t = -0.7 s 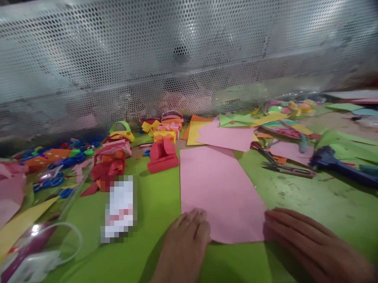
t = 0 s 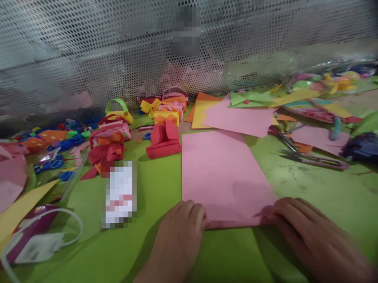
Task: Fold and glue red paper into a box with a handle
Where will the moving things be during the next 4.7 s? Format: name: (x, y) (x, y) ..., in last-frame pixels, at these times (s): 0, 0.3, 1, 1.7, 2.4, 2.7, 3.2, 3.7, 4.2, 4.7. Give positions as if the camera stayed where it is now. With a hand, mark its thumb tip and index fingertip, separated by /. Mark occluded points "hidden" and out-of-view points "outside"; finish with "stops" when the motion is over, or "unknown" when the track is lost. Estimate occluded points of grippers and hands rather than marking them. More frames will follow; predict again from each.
left hand: (200, 219)/(201, 227) (205, 217)/(201, 226) (201, 219)/(200, 228) (200, 218)/(200, 226) (200, 217)/(199, 219) (202, 215)/(204, 220) (249, 278)/(231, 217) (249, 278)/(232, 218) (183, 261)/(179, 233) (200, 221)/(209, 216)
right hand: (275, 215)/(268, 218) (266, 216)/(263, 216) (266, 222)/(261, 219) (267, 221)/(261, 218) (290, 224)/(278, 216) (295, 232)/(270, 218) (289, 251)/(243, 220) (325, 261)/(284, 236) (266, 255)/(247, 227) (276, 232)/(248, 222)

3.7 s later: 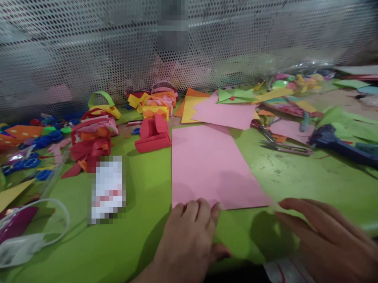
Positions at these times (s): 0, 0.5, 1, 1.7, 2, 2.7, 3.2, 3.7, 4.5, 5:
large pink paper sheet: (213, 168) (213, 169) (210, 169) (207, 163) (207, 163) (207, 162) (207, 162) (208, 164) (208, 161) (206, 157)
left hand: (233, 253)/(218, 204) (173, 244)/(170, 221) (189, 208)/(198, 203) (186, 200)/(193, 200) (195, 200)/(190, 205) (189, 198)/(184, 200) (210, 207)/(216, 196) (163, 219)/(183, 202) (188, 193)/(189, 200) (185, 186)/(183, 190)
right hand: (293, 230)/(262, 214) (247, 232)/(231, 210) (255, 211)/(232, 205) (241, 196)/(232, 197) (241, 192)/(241, 196) (245, 188)/(250, 189) (240, 208)/(225, 202) (273, 211)/(245, 200) (249, 194)/(240, 194) unknown

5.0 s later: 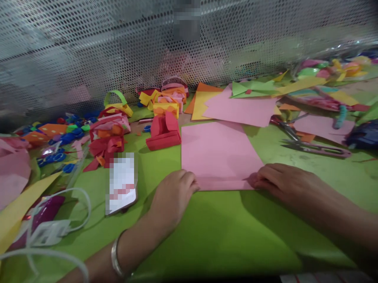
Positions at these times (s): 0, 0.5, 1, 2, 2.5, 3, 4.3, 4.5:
large pink paper sheet: (219, 156) (218, 155) (219, 156) (215, 152) (215, 152) (215, 152) (224, 173) (225, 173)
thin metal blade: hidden hidden hidden hidden (302, 90) (262, 220) (308, 233) (308, 251)
left hand: (196, 185)/(193, 189) (208, 187)/(210, 185) (177, 203)/(198, 190) (243, 214)/(251, 182) (248, 194)/(245, 168) (265, 193)/(242, 185) (255, 226)/(268, 227) (256, 229)/(280, 230)

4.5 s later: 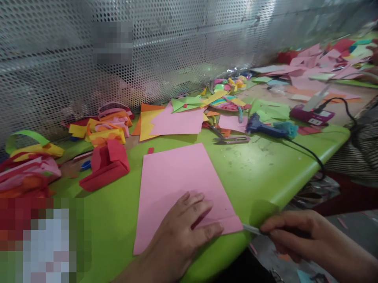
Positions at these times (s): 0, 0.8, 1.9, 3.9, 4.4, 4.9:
large pink paper sheet: (180, 189) (180, 189) (190, 192) (185, 202) (181, 204) (177, 203)
folded pink paper strip: hidden hidden hidden hidden (199, 247) (199, 235)
thin metal blade: (251, 230) (248, 234) (231, 238) hidden (217, 167) (217, 167)
left hand: (210, 235)/(226, 224) (214, 235)/(228, 225) (187, 255)/(200, 236) (173, 272)/(184, 249) (184, 277)/(180, 266) (176, 250)/(181, 255)
right hand: (265, 235)/(259, 236) (260, 243)/(255, 243) (245, 244)/(234, 237) unknown

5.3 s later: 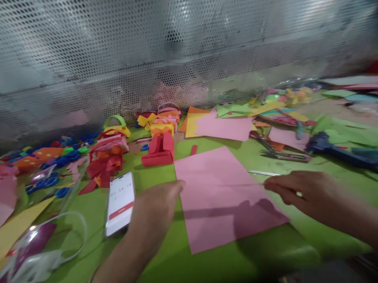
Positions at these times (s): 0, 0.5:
left hand: (175, 188)/(183, 188) (203, 202)/(201, 189)
right hand: (274, 184)/(265, 191) (298, 161)/(282, 158)

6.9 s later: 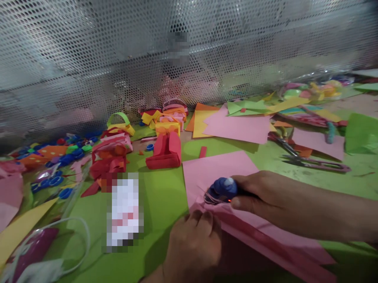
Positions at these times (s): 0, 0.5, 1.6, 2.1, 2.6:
folded pink paper strip: (257, 240) (256, 241) (259, 246) (259, 242) (267, 248)
blue hot glue gun: (223, 190) (231, 195) hidden hidden (344, 164)
right hand: (224, 196)/(236, 209) (230, 197)/(244, 213) unknown

